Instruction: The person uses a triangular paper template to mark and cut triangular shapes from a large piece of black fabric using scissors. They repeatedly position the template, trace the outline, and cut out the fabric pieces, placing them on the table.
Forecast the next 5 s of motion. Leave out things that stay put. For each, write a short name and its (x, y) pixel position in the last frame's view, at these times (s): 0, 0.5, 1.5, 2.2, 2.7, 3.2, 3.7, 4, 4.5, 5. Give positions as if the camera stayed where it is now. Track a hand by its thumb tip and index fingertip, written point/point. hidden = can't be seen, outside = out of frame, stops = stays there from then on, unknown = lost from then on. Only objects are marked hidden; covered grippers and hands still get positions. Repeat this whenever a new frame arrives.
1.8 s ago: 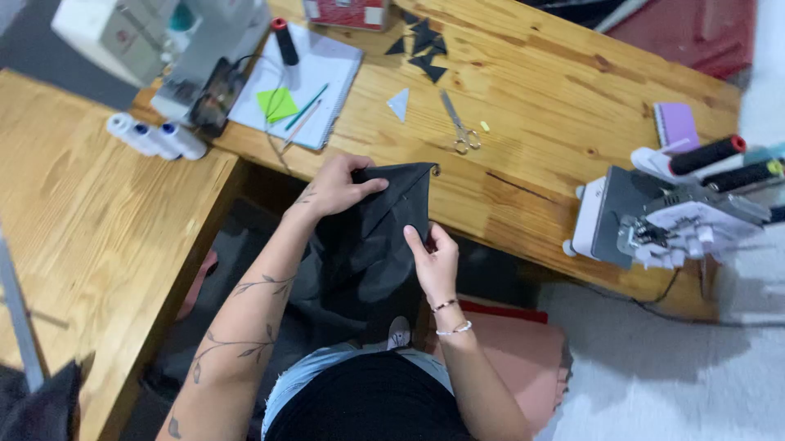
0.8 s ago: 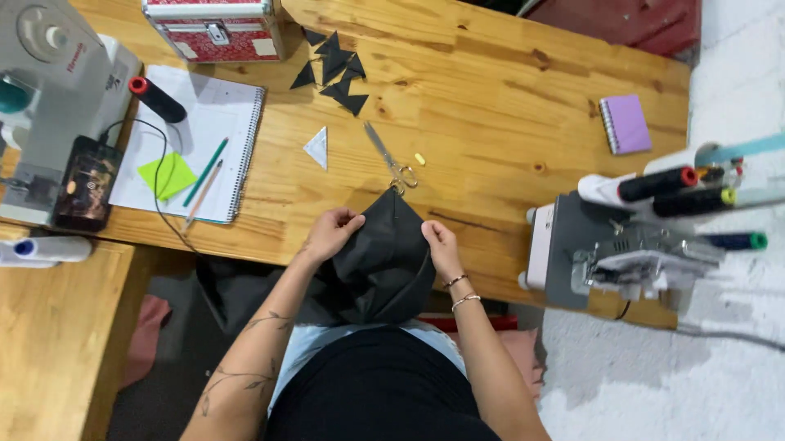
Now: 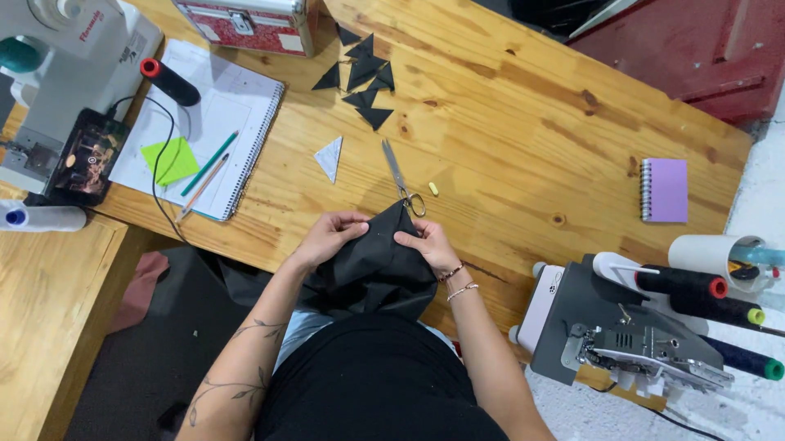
white paper triangle template: (330, 158) (330, 158) (330, 158) (339, 179) (362, 217) (379, 217) (374, 216) (374, 216) (376, 215) (380, 212)
left hand: (369, 228)/(374, 222) (347, 234)/(348, 220) (395, 275)/(391, 243) (386, 265)/(386, 237) (375, 263)/(372, 243) (377, 265)/(380, 232) (375, 265)/(373, 226) (375, 266)/(372, 224) (380, 243)/(375, 225) (369, 225)/(382, 223)
right hand: (389, 236)/(393, 229) (397, 248)/(395, 249) (341, 194)/(329, 175) (353, 186)/(359, 175) (380, 226)/(378, 219) (394, 224)/(394, 218) (394, 227)/(378, 210) stops

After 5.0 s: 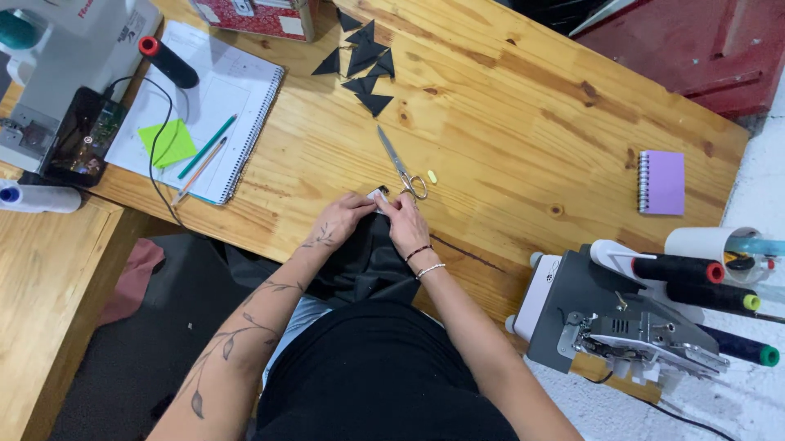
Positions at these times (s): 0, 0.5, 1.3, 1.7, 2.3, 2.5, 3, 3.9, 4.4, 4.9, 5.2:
small yellow chalk: (432, 176) (432, 176) (432, 176) (432, 176) (432, 176) (432, 176) (432, 176) (377, 212) (373, 214) (378, 212) (381, 211)
left hand: (365, 211)/(378, 210) (368, 218)/(379, 206) (384, 244)/(382, 213) (377, 240)/(382, 215) (376, 239)/(382, 213) (377, 239)/(382, 213) (376, 220)/(380, 210) (371, 205)/(377, 199) stops
right hand: (392, 214)/(373, 196) (392, 213)/(373, 195) (388, 213)/(373, 197) (393, 206)/(385, 191) (391, 219)/(393, 211) (392, 220)/(393, 212) (392, 220)/(392, 213) (378, 219)/(377, 211) (375, 219)/(371, 212) (367, 218)/(365, 214) (359, 216)/(359, 214)

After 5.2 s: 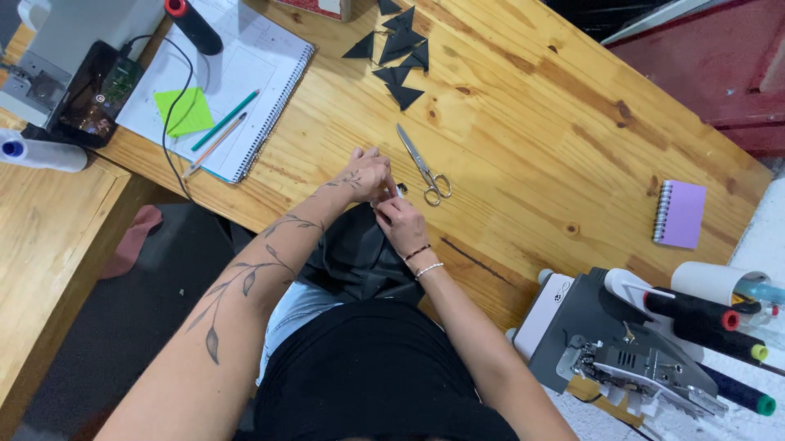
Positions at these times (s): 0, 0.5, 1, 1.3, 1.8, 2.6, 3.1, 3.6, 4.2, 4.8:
white paper triangle template: (391, 196) (393, 200) (394, 198) (394, 200) (398, 200) (378, 163) stops
metal scissors: (423, 169) (423, 169) (423, 169) (423, 169) (423, 169) (434, 175) (450, 232) (437, 219) stops
small yellow chalk: (401, 210) (407, 208) (394, 211) (400, 214) (432, 211) (449, 206) (459, 202) stops
left hand: (387, 197)/(395, 195) (388, 199)/(398, 196) (389, 200)/(398, 197) (390, 201)/(398, 197) (390, 200)/(399, 195) (400, 230)/(391, 224) (399, 225)/(395, 222) stops
right hand: (376, 212)/(377, 209) (406, 210)/(405, 204) (398, 217)/(394, 211) (403, 219)/(401, 214) (435, 215)/(432, 209) (454, 196)/(453, 188) (458, 262)/(472, 250) (451, 247)/(463, 235) stops

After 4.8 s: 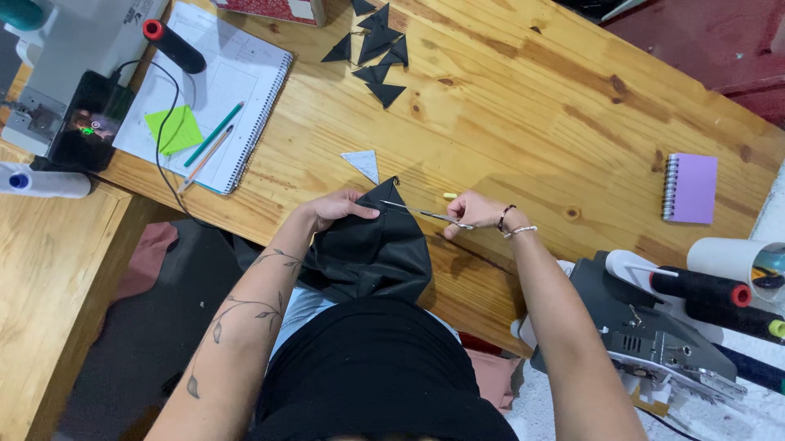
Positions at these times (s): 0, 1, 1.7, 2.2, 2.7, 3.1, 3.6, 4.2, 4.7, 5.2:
large black fabric piece: (370, 252) (369, 253) (369, 253) (368, 251) (366, 247) (366, 247) (365, 248) (353, 254) (316, 278) (282, 329)
metal scissors: (430, 214) (415, 210) (411, 208) (436, 156) (450, 150) (446, 148) (451, 158) stops
small black fabric triangle: hidden hidden hidden (361, 178) (357, 179) (351, 180) (394, 117) stops
left hand: (381, 220)/(380, 217) (382, 221)/(377, 220) (381, 220)/(375, 219) (383, 209)/(386, 203) (361, 187)/(351, 173) (346, 182)/(344, 168) (351, 155)/(337, 132) (291, 273)/(290, 268) (299, 274)/(298, 273) (208, 353)/(208, 351)
right hand: (443, 239)/(458, 227) (426, 235)/(444, 221) (423, 233)/(443, 217) (439, 181)/(449, 181) (455, 179)/(461, 174) (450, 181)/(450, 175) (379, 216)/(384, 191) (385, 209)/(391, 189) (292, 316)/(293, 263) (279, 345)/(274, 334)

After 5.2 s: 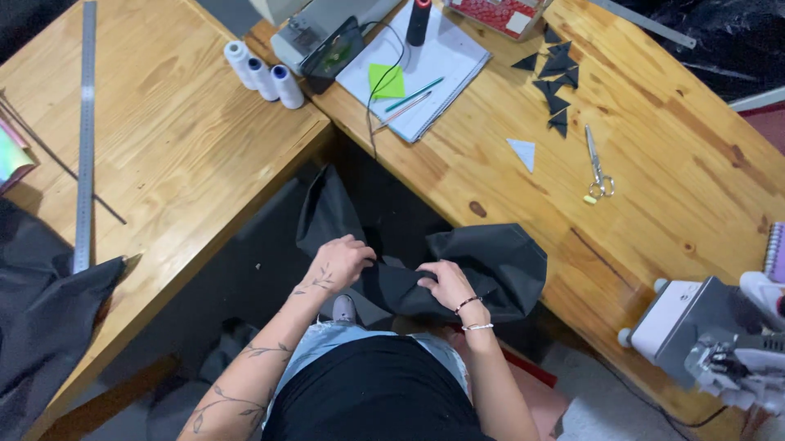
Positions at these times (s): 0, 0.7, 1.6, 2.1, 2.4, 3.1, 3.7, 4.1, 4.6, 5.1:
large black fabric piece: (411, 276) (334, 257) (394, 279) (397, 307) (416, 305) (425, 280) (427, 290) (451, 275) (503, 242) (504, 227)
left hand: (372, 263)/(372, 262) (376, 306)/(373, 307) (433, 237)/(439, 229) (423, 275)/(429, 262) (425, 288)/(447, 276) (492, 307)/(493, 304) (456, 243)/(449, 246) (483, 233)/(490, 230) (505, 200)/(508, 196) (528, 188)/(514, 185)
right hand: (421, 282)/(415, 272) (360, 241)/(367, 236) (412, 279)/(435, 270) (485, 301)/(473, 296) (515, 300)/(506, 293) (537, 272)/(524, 270) (533, 294)/(525, 294) (545, 284)/(535, 279) (553, 235)/(554, 236) (540, 211)/(537, 211)

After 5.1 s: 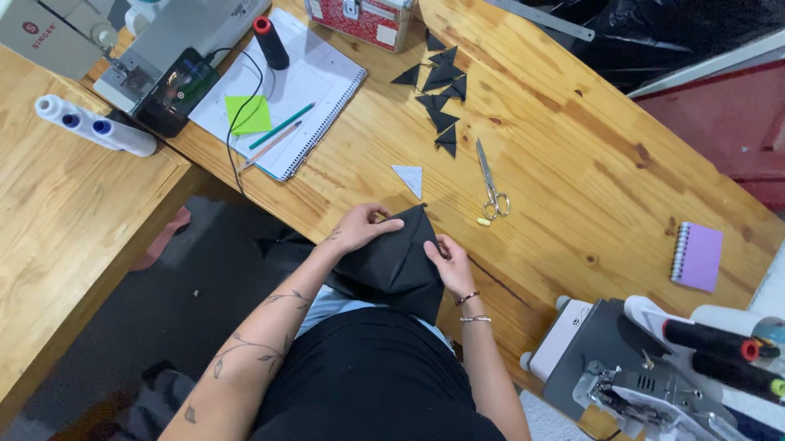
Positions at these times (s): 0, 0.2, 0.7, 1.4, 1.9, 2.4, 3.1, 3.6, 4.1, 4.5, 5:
white paper triangle template: (411, 178) (411, 178) (411, 178) (411, 178) (411, 178) (407, 177) (407, 219) stops
left hand: (400, 225)/(391, 219) (409, 229)/(405, 223) (397, 230)/(395, 218) (431, 255)/(428, 226) (429, 269)/(429, 225) (407, 260)/(408, 242) (410, 258)/(410, 242) (417, 259)/(418, 227) stops
right hand: (423, 243)/(424, 241) (410, 237)/(414, 229) (423, 239)/(423, 236) (426, 247)/(439, 248) (420, 199)/(424, 188) (412, 192)/(425, 180) (418, 228)/(421, 225) (422, 225)/(422, 220) (421, 225)/(422, 220) (421, 226)/(421, 221) (444, 216)/(440, 209)

